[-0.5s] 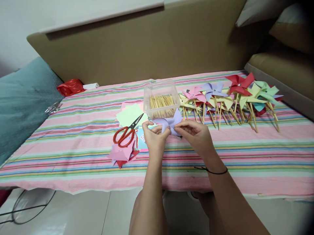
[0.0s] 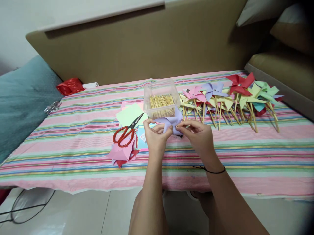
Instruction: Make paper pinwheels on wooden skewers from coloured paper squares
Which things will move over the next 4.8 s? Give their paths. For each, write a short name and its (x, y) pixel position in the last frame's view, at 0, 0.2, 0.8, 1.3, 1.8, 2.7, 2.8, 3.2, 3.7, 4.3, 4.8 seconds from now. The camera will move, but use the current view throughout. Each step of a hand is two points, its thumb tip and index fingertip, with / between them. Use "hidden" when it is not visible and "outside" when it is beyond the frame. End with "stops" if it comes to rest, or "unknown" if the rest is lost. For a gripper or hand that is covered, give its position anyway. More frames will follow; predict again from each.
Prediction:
lavender paper pinwheel head: (171, 124) (172, 123) (172, 123) (173, 124) (175, 125) (178, 128) (178, 128) (178, 129) stops
left hand: (173, 126)/(155, 123) (173, 126)/(155, 123) (174, 126)/(156, 123) (175, 127)/(157, 123) (175, 128)/(158, 124) (177, 129)/(159, 124) (177, 129)/(159, 123) (178, 130)/(161, 124) (178, 132)/(161, 125) (177, 129)/(160, 123) (182, 129)/(165, 121)
right hand: (177, 127)/(177, 128) (177, 128)/(176, 129) (177, 128)/(177, 130) (177, 127)/(178, 129) (178, 128)/(179, 129) (179, 129)/(192, 114) (179, 130)/(192, 114) (179, 131)/(192, 115) (179, 131)/(192, 115) (181, 129)/(192, 109) (180, 128)/(189, 113)

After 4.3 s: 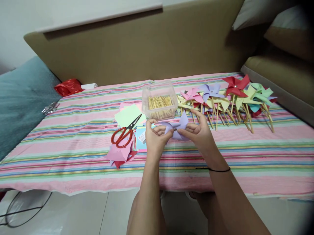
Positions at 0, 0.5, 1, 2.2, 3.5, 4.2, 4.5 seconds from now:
lavender paper pinwheel head: (176, 129) (177, 130) (147, 126) (141, 128) (161, 133) (159, 135) (159, 135)
left hand: (174, 130)/(158, 124) (179, 130)/(163, 122) (145, 124)/(134, 126) (136, 127)/(130, 124) (161, 125)/(151, 115) (161, 128)/(152, 118) (159, 128)/(150, 119)
right hand: (178, 130)/(189, 111) (177, 129)/(186, 114) (180, 123)/(186, 114) (155, 102)/(158, 100) (176, 132)/(175, 139) (177, 134)/(175, 142) (176, 136)/(173, 139)

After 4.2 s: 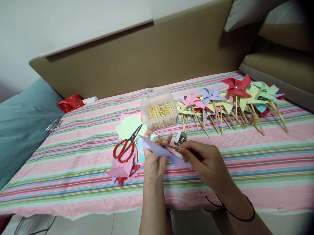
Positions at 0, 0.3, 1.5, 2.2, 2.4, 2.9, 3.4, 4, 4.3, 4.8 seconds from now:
lavender paper pinwheel head: (161, 151) (161, 152) (159, 155) (158, 155) (158, 156) (154, 158) (161, 137) (158, 132) (165, 128) (166, 125)
wooden skewer: (176, 149) (176, 149) (175, 151) (174, 152) (174, 152) (171, 153) (178, 150) (181, 148) (187, 144) (185, 144)
left hand: (162, 144)/(152, 132) (160, 145)/(150, 134) (159, 148)/(149, 138) (158, 145)/(149, 138) (156, 146)/(148, 135) (153, 145)/(147, 137) (160, 138)/(146, 134) (157, 131)/(145, 134) (163, 131)/(158, 131) (171, 131)/(165, 132)
right hand: (180, 149)/(179, 158) (180, 151)/(176, 155) (181, 155)/(171, 150) (180, 155)/(172, 152) (179, 157)/(172, 154) (178, 155)/(171, 155) (178, 153)/(174, 151) (192, 160)/(192, 163) (198, 157)/(198, 159) (194, 158)/(195, 161)

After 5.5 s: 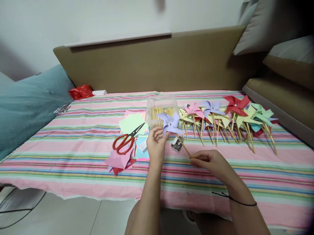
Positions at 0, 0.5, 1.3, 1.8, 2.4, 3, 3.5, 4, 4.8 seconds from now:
lavender paper pinwheel head: (170, 124) (169, 125) (168, 127) (171, 125) (170, 126) (290, 91) (277, 110) (276, 122) (276, 122)
metal thumbtack: (170, 124) (169, 125) (167, 127) (171, 125) (170, 125) (284, 93) hidden hidden hidden
wooden skewer: (183, 145) (182, 145) (181, 146) (183, 145) (182, 145) (297, 114) (303, 123) (306, 128) hidden
left hand: (171, 132)/(162, 129) (165, 130)/(163, 128) (160, 130)/(158, 130) (170, 131)/(166, 128) (173, 133)/(168, 131) (177, 137)/(172, 135) (168, 132)/(165, 130) (156, 129)/(153, 129) (148, 147)/(144, 140)
right hand: (189, 160)/(190, 163) (188, 161)/(189, 164) (188, 161)/(188, 163) (191, 161)/(190, 163) (189, 162)/(189, 163) (264, 136)/(261, 137) (293, 137)/(293, 141) unknown

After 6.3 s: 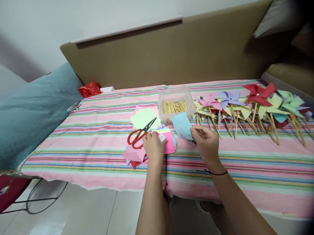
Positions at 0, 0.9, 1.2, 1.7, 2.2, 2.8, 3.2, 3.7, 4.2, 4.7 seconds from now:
light blue paper square: (183, 126) (201, 126) (196, 123) (202, 129) (209, 131) (206, 140) (204, 137) (204, 153) (205, 152) (205, 150)
left hand: (166, 139)/(159, 134) (193, 129)/(185, 126) (188, 127)/(181, 124) (194, 128)/(187, 126) (202, 131)/(192, 131) (203, 138)/(186, 131) (202, 134)/(185, 130) (197, 137)/(194, 136) (198, 137)/(199, 140) (199, 139)/(200, 141)
right hand: (192, 129)/(190, 130) (228, 131)/(231, 128) (210, 139)/(207, 135) (207, 141)/(204, 136) (207, 134)/(209, 134) (204, 139)/(206, 137) (205, 134)/(211, 122) (200, 148)/(200, 131) (200, 147)/(201, 130) (200, 145)/(202, 129)

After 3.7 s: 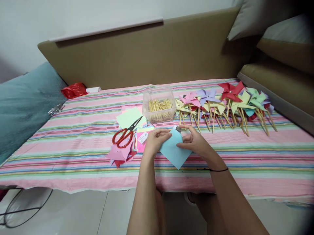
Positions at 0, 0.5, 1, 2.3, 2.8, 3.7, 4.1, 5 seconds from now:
light blue paper square: (176, 148) (176, 147) (177, 145) (176, 145) (176, 137) (174, 137) (173, 137) (179, 133)
left hand: (173, 134)/(172, 133) (173, 133)/(175, 136) (174, 135)/(176, 137) (176, 139)/(173, 137) (178, 133)/(162, 123) (175, 133)/(160, 123) (175, 133)/(160, 123) (173, 129)/(165, 124)
right hand: (177, 144)/(179, 128) (178, 143)/(180, 127) (177, 141)/(181, 126) (176, 142)/(180, 127) (178, 132)/(187, 124) (176, 133)/(185, 122) (176, 133)/(185, 122) (181, 129)/(192, 123)

